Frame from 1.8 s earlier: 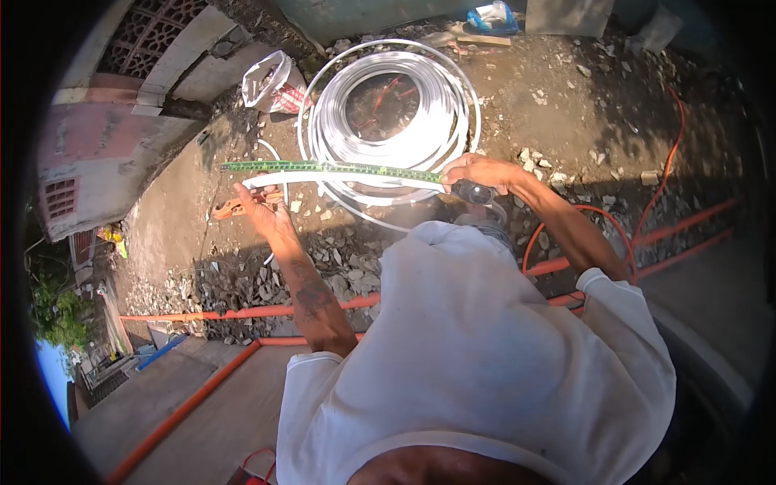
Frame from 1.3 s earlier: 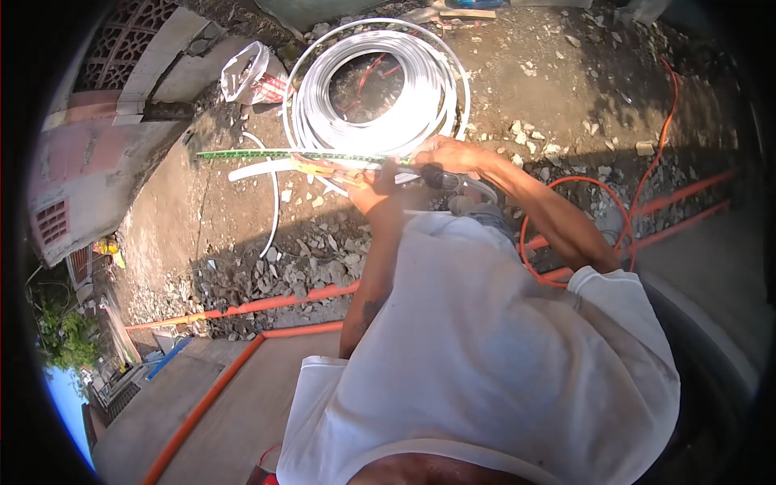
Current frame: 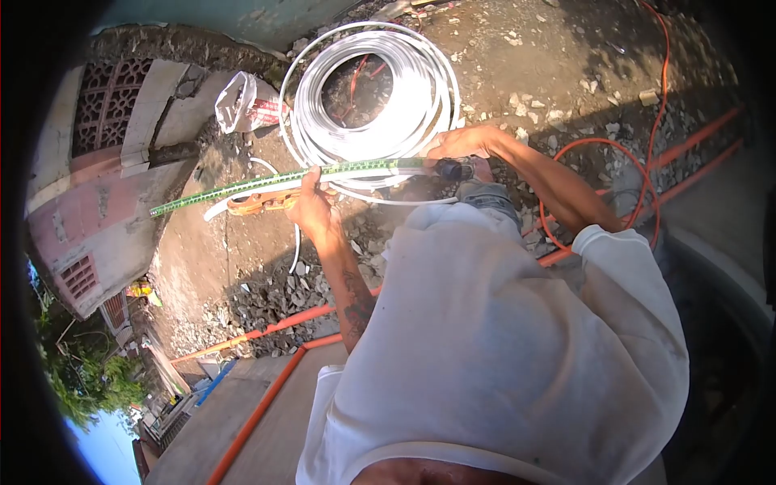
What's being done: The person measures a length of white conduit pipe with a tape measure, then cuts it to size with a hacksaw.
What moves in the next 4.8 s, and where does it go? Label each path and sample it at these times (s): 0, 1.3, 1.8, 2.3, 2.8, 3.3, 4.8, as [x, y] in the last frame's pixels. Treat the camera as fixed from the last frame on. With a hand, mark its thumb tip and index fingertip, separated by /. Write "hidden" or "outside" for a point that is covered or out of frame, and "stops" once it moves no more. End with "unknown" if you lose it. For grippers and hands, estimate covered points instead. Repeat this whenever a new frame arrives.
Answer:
tape measure with black case and green blade: [450, 170] [427, 170] [509, 167] [434, 182] [412, 183] [407, 189] [429, 228]
orange pipe cutter: [263, 201] [342, 173] [339, 157] [338, 158] [332, 184] [355, 191] [337, 199]
short white conduit piece: [291, 186] [296, 143] [300, 127] [298, 126] [287, 120] [275, 133] [232, 178]
coil of white conduit: [370, 103] [373, 96] [383, 89] [380, 90] [367, 96] [368, 105] [328, 121]
left hand: [314, 169]/[306, 172] [390, 170]/[387, 163] [387, 153]/[367, 143] [389, 155]/[369, 142] [365, 202]/[358, 190] [359, 225]/[348, 181] [352, 213]/[364, 193]
right hand: [429, 164]/[426, 170] [412, 160]/[406, 166] [489, 147]/[483, 128] [405, 161]/[406, 162] [388, 152]/[388, 163] [380, 166]/[374, 167] [390, 200]/[385, 195]

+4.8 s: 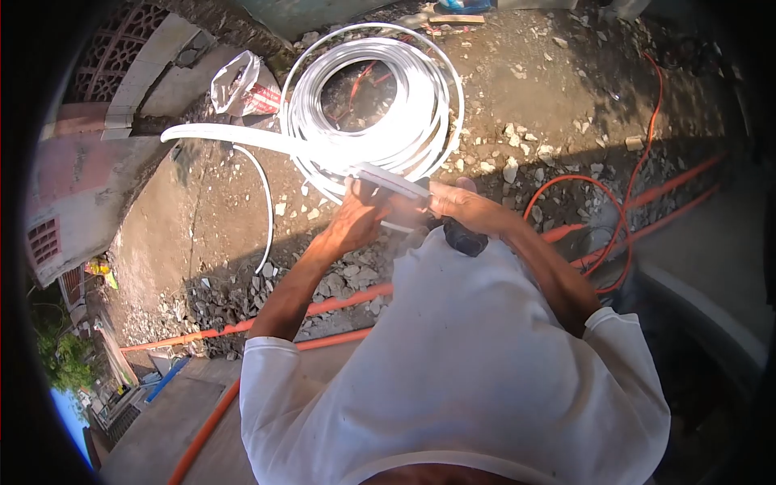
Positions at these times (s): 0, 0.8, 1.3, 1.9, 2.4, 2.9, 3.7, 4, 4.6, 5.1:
tape measure with black case and green blade: [464, 238] [431, 202] [419, 198] [421, 188] [451, 218] [442, 178] outside [470, 25] [443, 125] [376, 114]
orange pipe cutter: [367, 194] [358, 179] [362, 164] [374, 154] [378, 167] [388, 110] [401, 330] [410, 315] [347, 206] [383, 221]
short white conduit piece: [267, 139] [277, 118] [282, 113] [267, 104] [271, 95] [378, 84] stops
coil of white conduit: [370, 109] [382, 101] [403, 94] [390, 98] [385, 98] [411, 94] [369, 115] stops
left hand: [380, 212]/[399, 192] [362, 198]/[361, 168] [357, 189]/[352, 170] [365, 187]/[353, 179] [370, 200]/[355, 190] [381, 146]/[362, 145] [425, 331]/[429, 331] [435, 317]/[434, 314] [359, 218]/[352, 223] [382, 222]/[372, 227]
right hand: [431, 203]/[419, 197] [391, 176]/[375, 175] [381, 170]/[382, 161] [381, 156]/[390, 145] [424, 194]/[416, 182] [429, 142]/[437, 133] outside outside [428, 119]/[433, 117] [378, 122]/[371, 119]

